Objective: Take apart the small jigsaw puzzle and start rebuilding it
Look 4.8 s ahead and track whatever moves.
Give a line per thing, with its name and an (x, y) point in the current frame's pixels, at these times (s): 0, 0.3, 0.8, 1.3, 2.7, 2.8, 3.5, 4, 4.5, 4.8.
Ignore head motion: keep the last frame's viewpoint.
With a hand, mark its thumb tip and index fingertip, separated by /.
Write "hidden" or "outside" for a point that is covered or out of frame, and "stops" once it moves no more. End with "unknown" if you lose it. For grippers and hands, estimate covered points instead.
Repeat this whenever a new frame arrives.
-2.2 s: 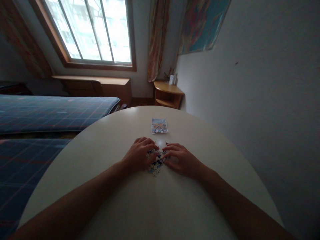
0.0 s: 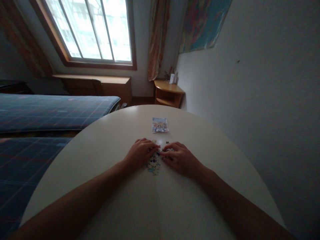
pile of jigsaw puzzle pieces: (155, 161) (156, 160) (156, 158) (157, 158) (151, 156) stops
left hand: (157, 149)/(159, 149) (156, 148)/(161, 147) (159, 163)/(162, 157) (158, 151)/(157, 151) (141, 137)/(141, 133) (141, 137)/(141, 133) (141, 137)/(142, 133) (141, 138)/(141, 133) (149, 156)/(148, 153) (144, 164)/(145, 159)
right hand: (164, 159)/(159, 156) (165, 164)/(165, 162) (164, 160)/(165, 162) (164, 158)/(161, 155) (161, 159)/(159, 159) (163, 155)/(160, 155) (159, 171)/(159, 170) (160, 165)/(162, 165) (161, 166)/(154, 159) (161, 164)/(156, 157)

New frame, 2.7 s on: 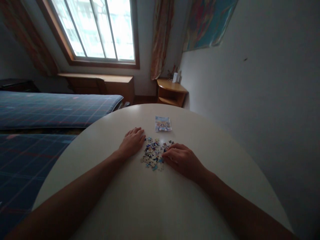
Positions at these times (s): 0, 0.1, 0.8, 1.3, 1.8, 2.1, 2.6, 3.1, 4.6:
left hand: (144, 136)/(144, 131) (144, 136)/(144, 131) (144, 136)/(144, 131) (144, 136)/(144, 132) (152, 154)/(151, 152) (147, 162)/(148, 157) (147, 160)/(145, 158) (145, 166)/(147, 169) (142, 159)/(143, 161)
right hand: (164, 157)/(162, 158) (166, 154)/(163, 154) (162, 169)/(162, 168) (163, 163)/(165, 164) (164, 165)/(157, 157) (164, 163)/(159, 155) (161, 171)/(155, 167) (163, 162)/(160, 162) (162, 168)/(157, 167)

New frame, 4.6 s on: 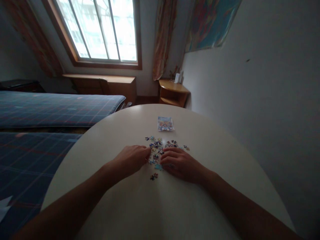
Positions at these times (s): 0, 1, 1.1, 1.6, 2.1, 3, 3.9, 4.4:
pile of jigsaw puzzle pieces: (158, 151) (160, 147) (160, 147) (160, 148) (158, 149) (157, 150) (164, 154) (162, 152)
left hand: (145, 158)/(146, 160) (153, 158)/(158, 158) (154, 157)/(157, 158) (153, 152)/(156, 153) (151, 149)/(152, 149) (145, 149)/(145, 150) (162, 168)/(160, 141) (162, 158)/(162, 142)
right hand: (164, 167)/(160, 166) (164, 172)/(155, 161) (164, 172)/(156, 161) (165, 177)/(157, 163) (163, 177)/(155, 161) (165, 169)/(159, 157) (166, 163)/(167, 143) (163, 166)/(159, 149)

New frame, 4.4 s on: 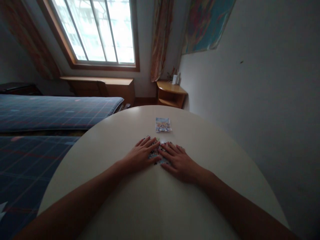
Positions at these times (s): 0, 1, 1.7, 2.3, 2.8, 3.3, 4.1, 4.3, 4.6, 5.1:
pile of jigsaw puzzle pieces: (159, 153) (152, 144) (152, 143) (147, 138) stops
pile of jigsaw puzzle pieces: hidden (178, 144) (184, 138) stops
left hand: (160, 159)/(160, 143) (157, 150)/(153, 137) (156, 147)/(155, 140) (162, 161)/(169, 152) (160, 157)/(168, 155) (159, 152)/(163, 144) (161, 160)/(167, 158) (161, 159)/(166, 157) stops
right hand: (161, 166)/(157, 150) (174, 147)/(175, 138) (169, 155)/(165, 144) (168, 155)/(165, 146) (168, 153)/(167, 152) (173, 151)/(173, 151) (170, 156)/(166, 157) stops

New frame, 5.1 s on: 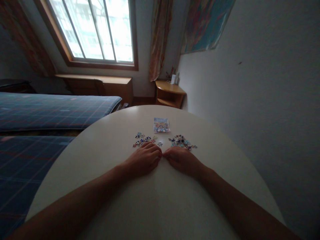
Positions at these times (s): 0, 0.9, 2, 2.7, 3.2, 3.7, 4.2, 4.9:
left hand: (160, 158)/(162, 158) (157, 157)/(164, 152) (157, 158)/(163, 153) (157, 159)/(163, 155) (155, 158)/(159, 156) (155, 160)/(160, 158) stops
right hand: (170, 158)/(163, 157) (170, 152)/(166, 152) (171, 150)/(166, 147) (171, 151)/(166, 147) (173, 151)/(168, 148) (187, 147)/(184, 147) (185, 149)/(184, 149) (190, 154)/(185, 151)

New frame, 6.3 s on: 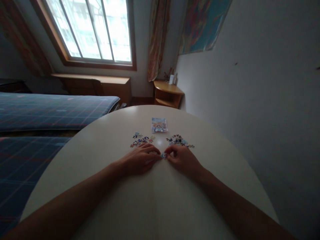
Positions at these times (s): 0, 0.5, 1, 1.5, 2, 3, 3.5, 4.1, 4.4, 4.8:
left hand: (154, 162)/(164, 160) (154, 163)/(163, 162) (157, 166)/(165, 167) (156, 166)/(165, 166) (155, 165)/(165, 161) (156, 167)/(165, 164) (156, 168)/(165, 163) stops

